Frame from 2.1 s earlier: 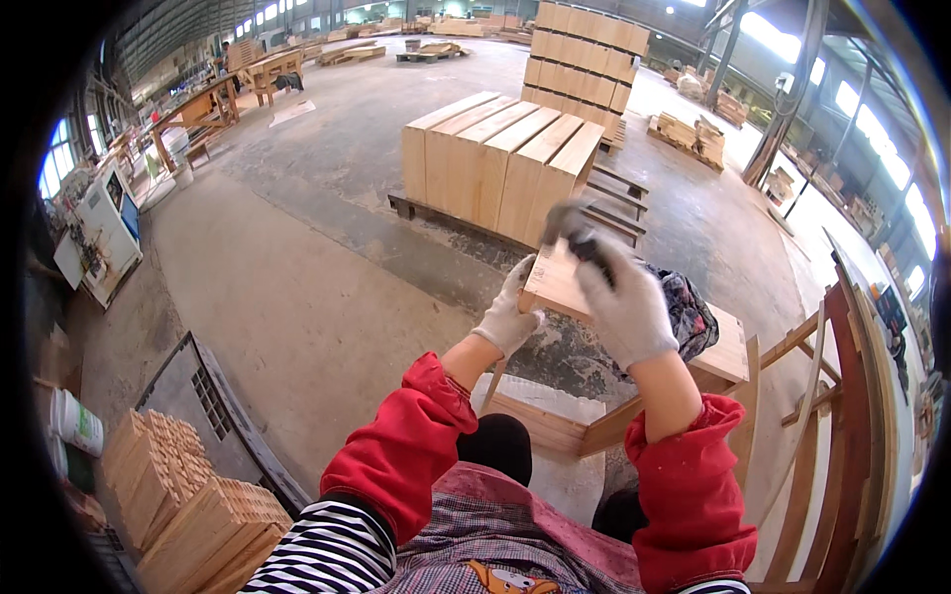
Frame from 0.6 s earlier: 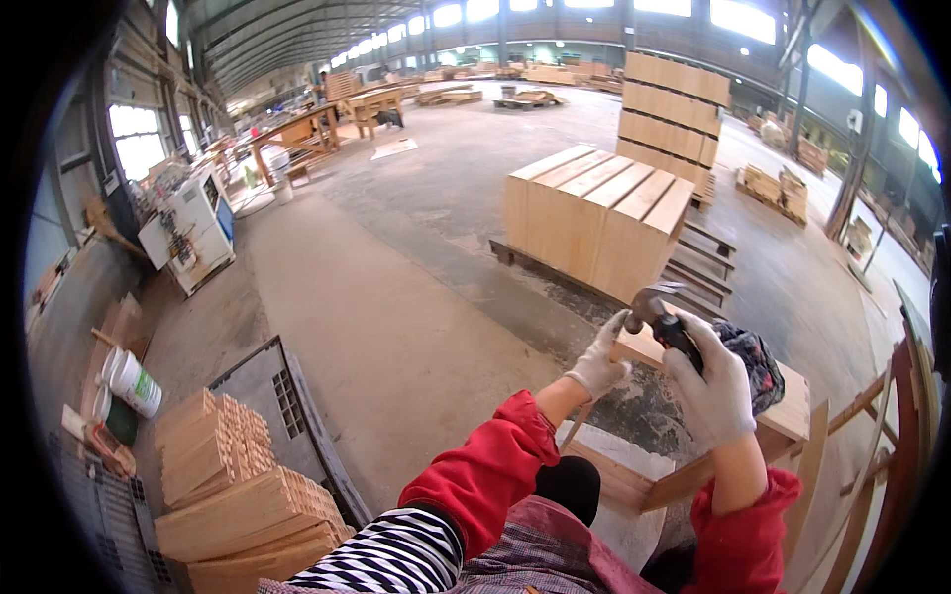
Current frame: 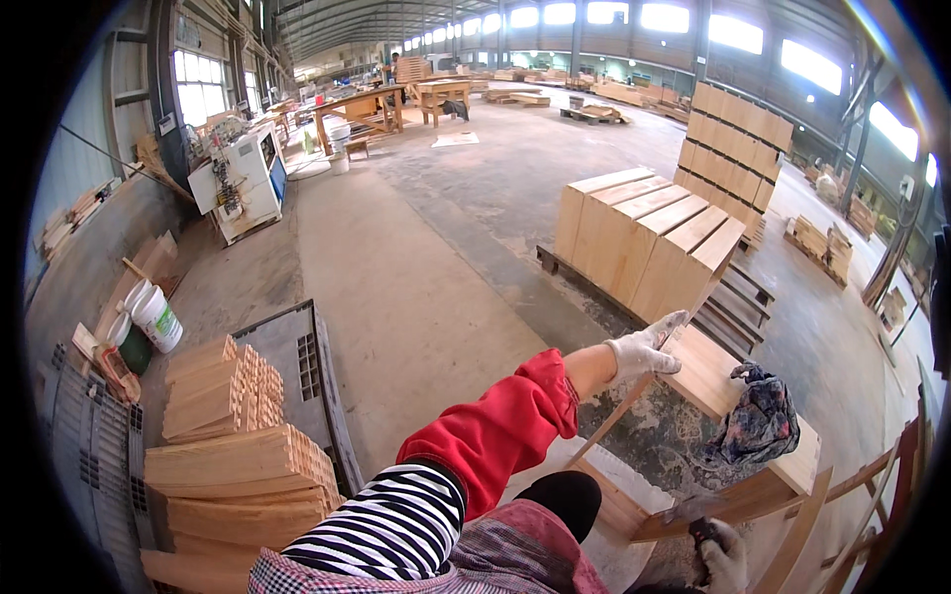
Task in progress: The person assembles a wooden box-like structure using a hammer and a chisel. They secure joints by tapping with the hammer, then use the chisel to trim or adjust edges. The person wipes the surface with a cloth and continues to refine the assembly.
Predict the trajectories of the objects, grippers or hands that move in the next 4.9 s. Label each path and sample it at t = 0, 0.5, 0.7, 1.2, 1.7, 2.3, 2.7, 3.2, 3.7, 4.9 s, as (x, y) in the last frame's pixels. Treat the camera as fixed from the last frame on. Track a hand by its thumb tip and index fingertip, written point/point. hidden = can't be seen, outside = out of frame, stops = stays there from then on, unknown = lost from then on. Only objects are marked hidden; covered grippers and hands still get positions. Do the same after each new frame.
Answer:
claw hammer with black handle: (703, 541) (696, 540) (700, 541) (688, 547) (694, 545) (694, 548) (701, 555) (730, 532) (698, 506) (749, 563)
dark blue patterned cloth: (758, 417) (758, 417) (758, 417) (754, 440) (749, 434) (749, 434) (749, 434) (629, 492) (596, 520) (575, 462)
rectangular wooden box frame: (691, 434) (691, 434) (691, 434) (691, 434) (691, 434) (691, 434) (691, 434) (691, 434) (626, 395) (697, 432)
left hand: (682, 369)/(685, 317) (682, 327)/(679, 320) (681, 318)/(675, 318) (771, 425)/(776, 396) (803, 452)/(807, 415) (810, 444)/(797, 432) (798, 438)/(799, 411) (672, 466)/(679, 466) (643, 498)/(645, 482) (613, 444)/(616, 430)
right hand: (710, 539)/(710, 519) (702, 546)/(700, 538) (703, 546)/(701, 540) (691, 557)/(692, 549) (692, 557)/(690, 551) (690, 554)/(687, 547) (699, 558)/(692, 559) (719, 536)/(732, 533) (679, 525)/(707, 502) (744, 571)/(743, 571)

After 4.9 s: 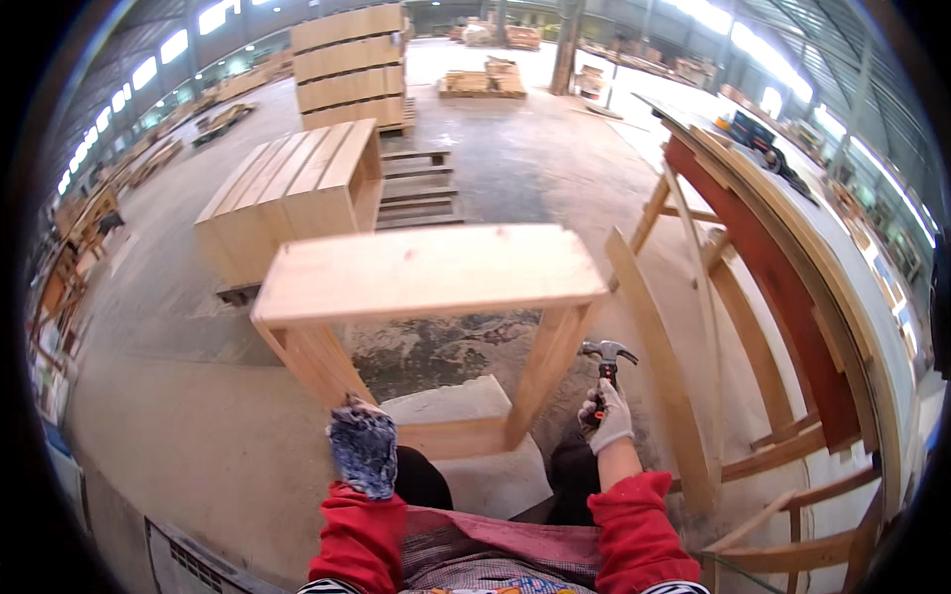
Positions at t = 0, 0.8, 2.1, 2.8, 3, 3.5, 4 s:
claw hammer with black handle: (606, 373) (564, 429) (657, 328) (623, 340) (616, 349) (652, 293) (609, 315)
dark blue patterned cloth: (364, 448) (388, 451) (418, 369) (417, 350) (409, 351) (414, 360) (419, 366)
rectangular wooden box frame: (434, 327) (423, 375) (426, 381) (429, 391) (425, 394) (423, 393) (411, 383)
left hand: (367, 410)/(359, 396) (353, 390)/(380, 361) (428, 319)/(414, 283) (424, 305)/(411, 276) (414, 302)/(393, 278) stops
right hand: (609, 383)/(610, 382) (555, 392)/(550, 383) (656, 373)/(661, 324) (632, 375)/(627, 337) (629, 381)/(624, 339) (657, 338)/(652, 290) (629, 337)/(619, 301)

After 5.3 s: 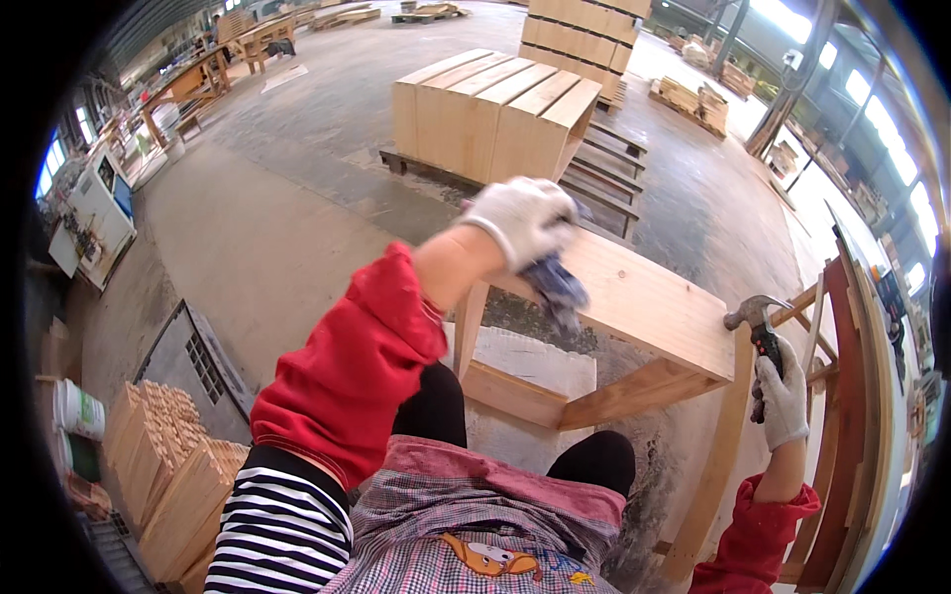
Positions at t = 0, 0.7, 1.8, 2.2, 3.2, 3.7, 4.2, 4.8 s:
claw hammer with black handle: (764, 340) (567, 270) (507, 216) (514, 214) (521, 183) (518, 200) (528, 174) (533, 172)
dark blue patterned cloth: (553, 282) (448, 261) (462, 287) stops
rectangular wooden box frame: (594, 334) (565, 314) (572, 317) (575, 316) stops
left hand: (568, 231)/(564, 222) (483, 299)/(460, 241) (480, 305)/(466, 271) stops
right hand: (763, 360)/(763, 338) (606, 306)/(608, 272) (539, 246)/(542, 214) (541, 241)/(543, 214) (545, 222)/(549, 193) (550, 225)/(550, 204) (547, 210)/(550, 190) (551, 207)/(553, 191)

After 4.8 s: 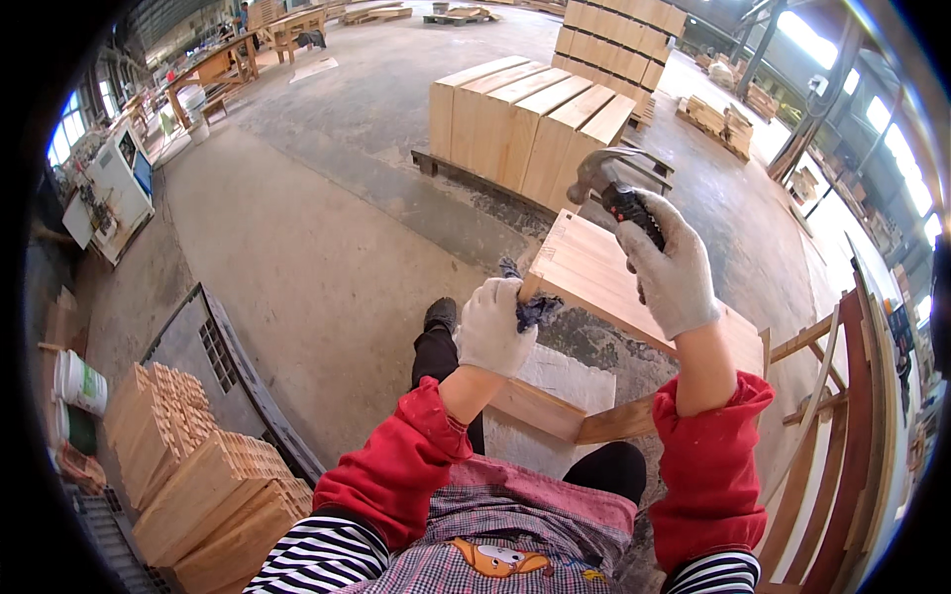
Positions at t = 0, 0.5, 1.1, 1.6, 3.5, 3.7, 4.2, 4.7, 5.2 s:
claw hammer with black handle: (621, 200) (616, 206) (634, 308) (527, 437) (208, 483) stops
dark blue patterned cloth: (532, 304) (532, 308) (500, 337) (254, 394) (178, 483) stops
rectangular wooden box frame: (621, 333) (618, 333) (617, 359) (617, 359) (617, 359) (616, 343) (601, 323) (571, 341) (527, 325)
left hand: (527, 322)/(517, 287) (527, 325)/(517, 290) (528, 352)/(506, 324) (274, 406)/(257, 389) (601, 398)/(619, 359) (633, 347)/(636, 299) (656, 302)/(650, 251) (604, 290)/(607, 240) (516, 465)/(537, 450)
right hand: (620, 232)/(619, 216) (620, 226)/(623, 213) (626, 361)/(637, 309) (501, 466)/(489, 434) unknown

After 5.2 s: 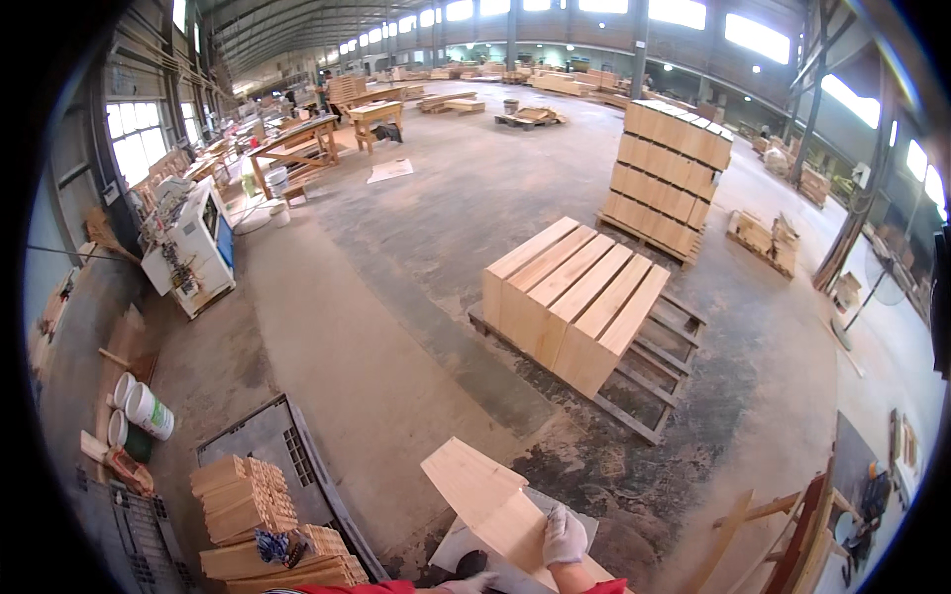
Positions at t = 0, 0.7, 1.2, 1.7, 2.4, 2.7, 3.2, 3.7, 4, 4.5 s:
rectangular wooden box frame: (505, 520) (599, 529) outside hidden hidden hidden hidden hidden hidden hidden
left hand: (477, 588)/(488, 585) (587, 551)/(604, 542) unknown
right hand: (556, 509)/(546, 524) outside unknown

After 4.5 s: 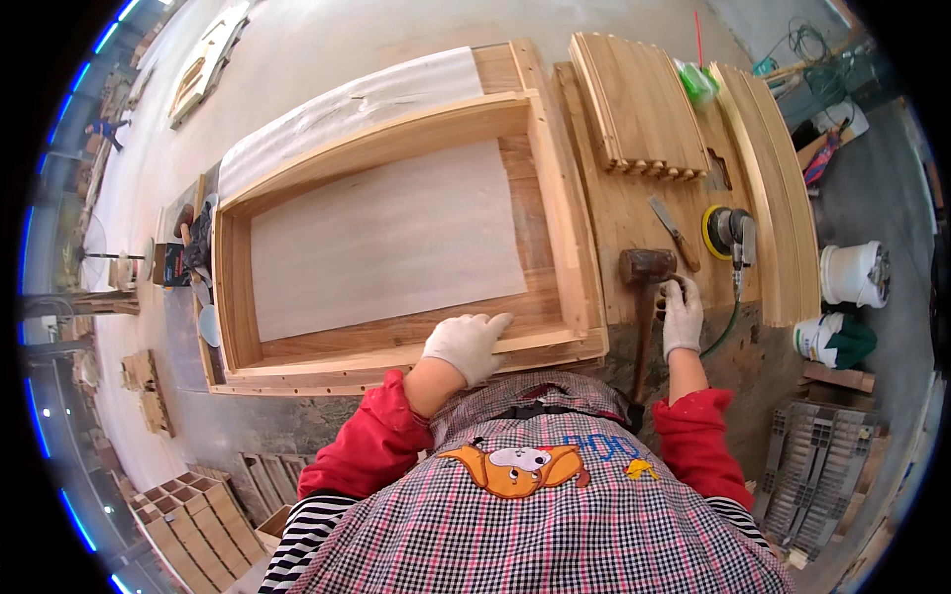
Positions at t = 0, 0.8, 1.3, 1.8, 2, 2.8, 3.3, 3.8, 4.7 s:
rectangular wooden box frame: (401, 242) (421, 236) (418, 241) (413, 233) (412, 229) (407, 231) (409, 236) (420, 238) (415, 229)
mallet with wooden handle: (645, 301) (649, 292) (649, 294) (701, 161) (630, 126) (584, 143) (613, 175) (645, 245) (570, 174)
right hand: (670, 282)/(667, 279) (635, 324)/(647, 311) (641, 328)/(653, 318) (659, 236)/(661, 218) (595, 197)/(609, 174) (579, 217)/(589, 187) (607, 246)/(612, 213) (644, 300)/(655, 267) (567, 273)/(549, 238)

